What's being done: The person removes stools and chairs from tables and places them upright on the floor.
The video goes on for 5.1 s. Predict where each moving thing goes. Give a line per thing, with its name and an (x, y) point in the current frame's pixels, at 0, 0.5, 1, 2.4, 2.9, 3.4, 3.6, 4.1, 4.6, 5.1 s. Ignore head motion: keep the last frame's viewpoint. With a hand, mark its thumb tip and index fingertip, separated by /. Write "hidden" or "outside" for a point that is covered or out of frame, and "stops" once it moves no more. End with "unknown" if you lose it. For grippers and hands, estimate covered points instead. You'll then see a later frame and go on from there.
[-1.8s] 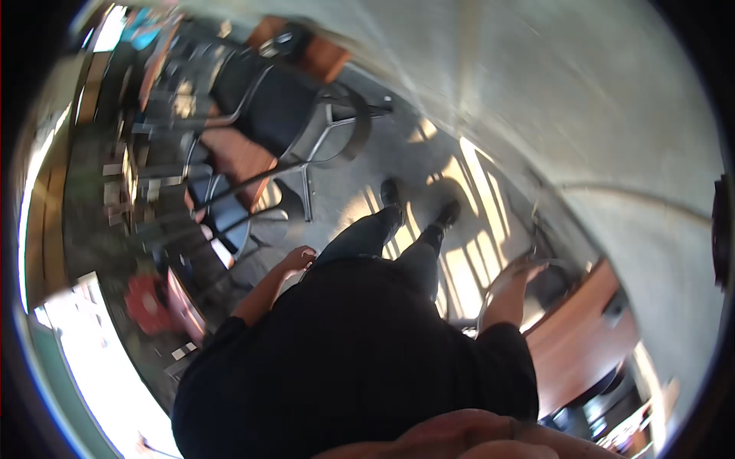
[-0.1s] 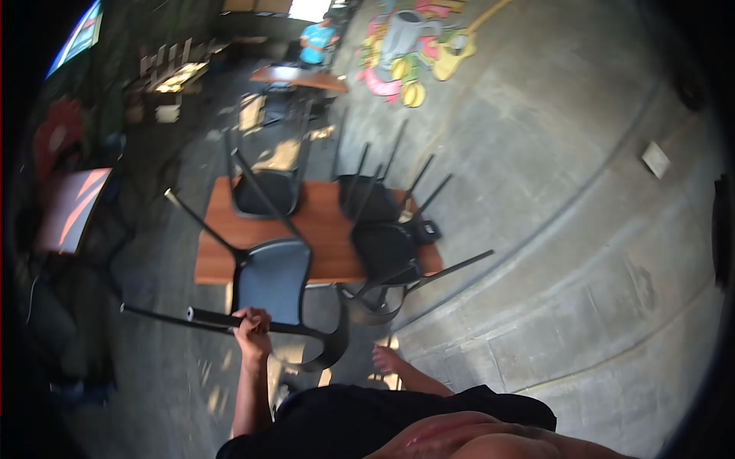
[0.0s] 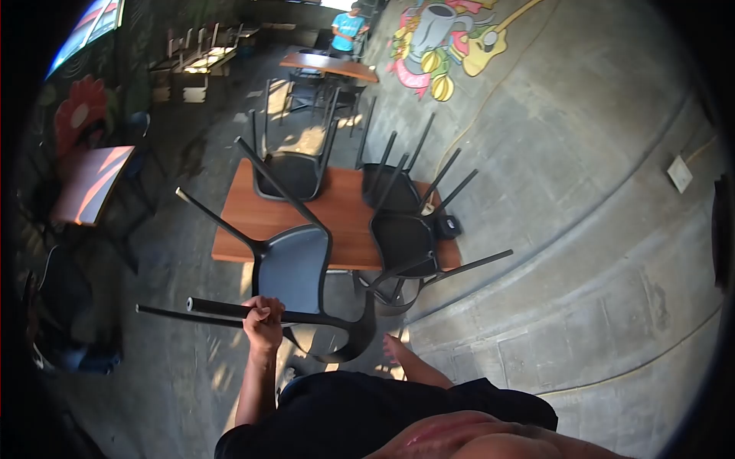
black plastic chair: (292, 273) (319, 337) (305, 344) (307, 321) (301, 299) (294, 289) stops
black plastic chair: (404, 246) (404, 246) (404, 246) (404, 246) (404, 246) (404, 246) (404, 246) (404, 246) (413, 256) (412, 327)
left hand: (267, 312)/(261, 320) (213, 381)/(219, 384) (212, 381)/(217, 383) (228, 435)/(229, 433) (230, 454)/(231, 451) (223, 412)/(225, 412) (272, 368)/(273, 367) (486, 274)/(481, 260) (477, 259)/(470, 270) (392, 387)/(401, 394)
right hand: (382, 333)/(382, 340) (418, 328)/(402, 336) (367, 369)/(370, 381) (281, 348)/(292, 357) (263, 301)/(273, 309) (287, 322)/(289, 309) (357, 356)/(361, 347) (429, 388)/(428, 391) (447, 366)/(446, 369) (465, 345)/(452, 350)

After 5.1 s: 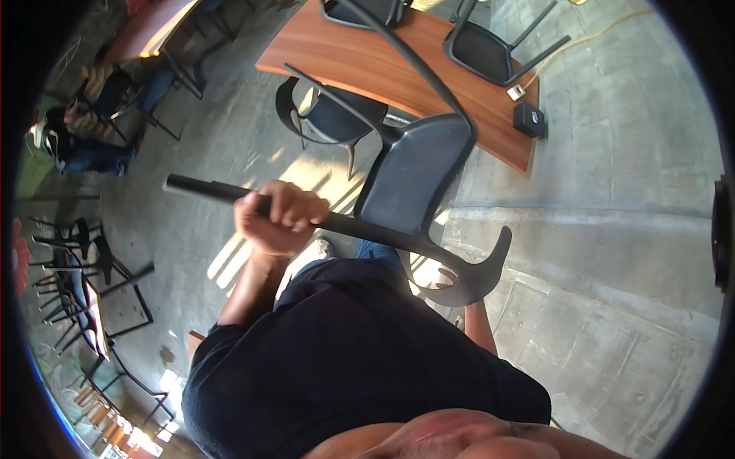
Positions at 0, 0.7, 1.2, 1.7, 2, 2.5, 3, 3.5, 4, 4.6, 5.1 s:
black plastic chair: (411, 184) (342, 201) (403, 206) (420, 171) (429, 161) (429, 154) (424, 154) (428, 140) stops
left hand: (250, 195)/(276, 220) (243, 251)/(249, 252) (265, 278)/(267, 279) (284, 245)/(285, 246) (302, 246)/(301, 248) (327, 233)/(324, 233) (312, 244)/(309, 245) (265, 190)/(267, 186) (154, 159)/(159, 155) (149, 69)/(152, 67) (186, 17)/(190, 17)
right hand: (472, 252)/(456, 248) (360, 265)/(361, 279) (381, 261)/(385, 264) (400, 210)/(405, 219) (412, 194)/(417, 205) (403, 163)/(407, 175) (390, 167)/(397, 177) (380, 125)/(385, 128) (202, 129)/(206, 129) (187, 45)/(189, 45) outside

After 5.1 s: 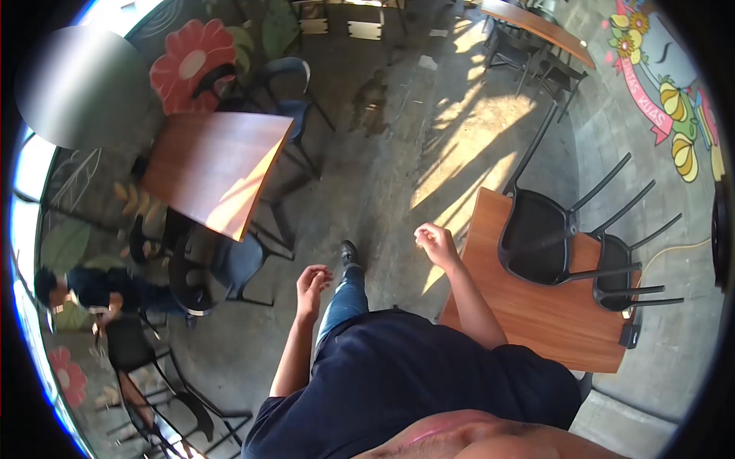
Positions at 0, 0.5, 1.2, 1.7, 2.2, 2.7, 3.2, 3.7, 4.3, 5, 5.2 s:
black plastic chair: (536, 236) (536, 236) (536, 236) (536, 236) (536, 236) (554, 217) (546, 143) (516, 115) (523, 112) (544, 155) (555, 171)
left hand: (321, 272)/(325, 268) (374, 101)/(378, 103) (459, 67)/(460, 68) (542, 66)/(543, 69) (585, 103)/(584, 108) (584, 131)/(581, 135) (590, 148)/(580, 148) (573, 86)/(561, 87) (525, 66)/(517, 78) (591, 114)/(586, 118) (603, 157)/(603, 161)
right hand: (416, 234)/(417, 234) (436, 143)/(434, 146) (523, 106)/(528, 106) (558, 128)/(563, 133) (603, 178)/(601, 191) (604, 176)/(599, 170) (561, 62)/(559, 66) (474, 57)/(475, 66) (553, 88)/(550, 93) (557, 120)/(545, 123) (562, 130)/(552, 129)

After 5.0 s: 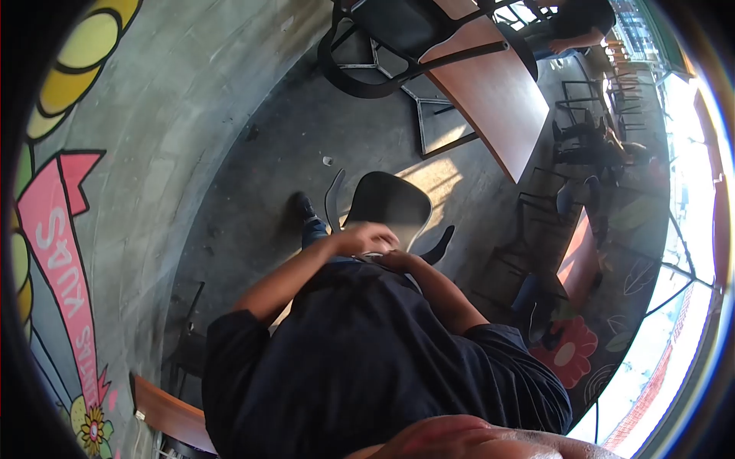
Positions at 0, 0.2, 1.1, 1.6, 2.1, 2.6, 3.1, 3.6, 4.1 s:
black plastic chair: (388, 209) (393, 180) (437, 137) (436, 130) (446, 128) stops
black plastic chair: (396, 25) (396, 25) (396, 25) (396, 25) (400, 21) (407, 61) (395, 181) (374, 142) (363, 88)
left hand: (381, 250)/(390, 242) (291, 171)/(289, 165) (323, 226)/(318, 224) (402, 98)/(394, 79) (443, 77)/(435, 69) (453, 99)/(437, 98) (365, 116)/(361, 129) (292, 130)/(292, 133) (189, 183)/(192, 185)
right hand: (372, 258)/(378, 257) (382, 236)/(392, 242) (436, 174)/(439, 179) (436, 155)/(439, 159) (410, 206)/(406, 212) (404, 240)/(398, 243) (419, 261)/(406, 256) (374, 179)/(364, 190) (345, 58)/(322, 76)

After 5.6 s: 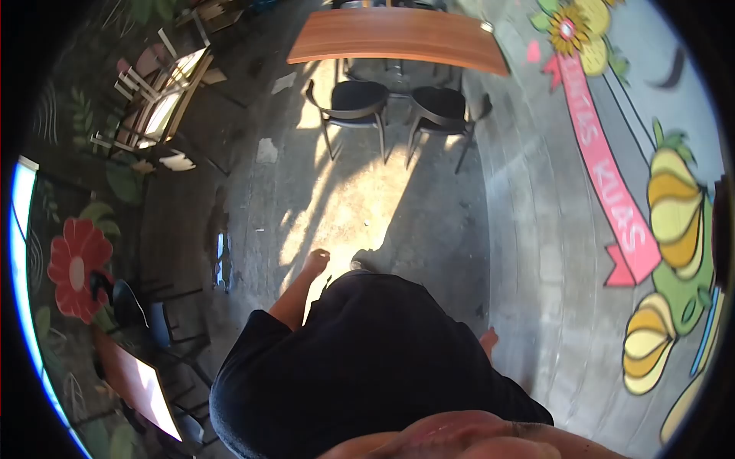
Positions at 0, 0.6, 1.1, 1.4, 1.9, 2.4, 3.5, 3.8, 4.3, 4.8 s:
black plastic chair: (354, 101) (354, 101) (353, 98) (350, 97) (304, 92) (280, 102) (320, 47) (329, 41) stops
left hand: (330, 256)/(330, 255) (300, 148)/(294, 153) (292, 133)/(289, 138) (284, 168)/(284, 174) (233, 132)/(246, 140) (256, 86)/(254, 90) (236, 35)/(247, 33) (251, 24)/(261, 29) (258, 26)/(254, 39) (316, 163)/(317, 173)
right hand: (490, 324)/(487, 328) (354, 124)/(354, 127) (332, 119)/(341, 126) (328, 109)/(340, 118) (313, 66)/(311, 79) (294, 60)/(300, 53) (345, 7)/(351, 15) (350, 11)/(357, 19) (398, 52)/(407, 52) (413, 117)/(421, 132)

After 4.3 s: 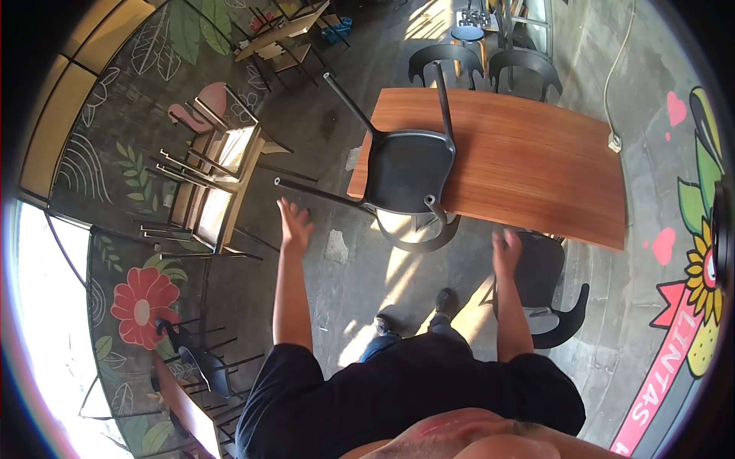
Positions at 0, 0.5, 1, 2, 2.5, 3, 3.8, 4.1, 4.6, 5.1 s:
black plastic chair: (537, 275) (526, 274) (479, 289) (417, 381) (484, 388) (585, 330) (559, 214) (548, 205) (548, 205) hidden
left hand: (281, 204)/(287, 203) (370, 361)/(372, 361) (366, 421)/(371, 418) (429, 408)/(432, 408) (385, 423)/(370, 413) (485, 349)/(513, 328) (534, 278)/(533, 270) outside (194, 409)/(209, 413) (154, 263)/(163, 265)
right hand: (494, 240)/(506, 234) (494, 301)/(498, 314) (464, 325)/(475, 343) (442, 437)/(443, 422) (520, 432)/(522, 438) (645, 369)/(641, 380) (647, 232)/(646, 241) (617, 247)/(619, 254) (354, 306)/(355, 303) (259, 267)/(264, 267)

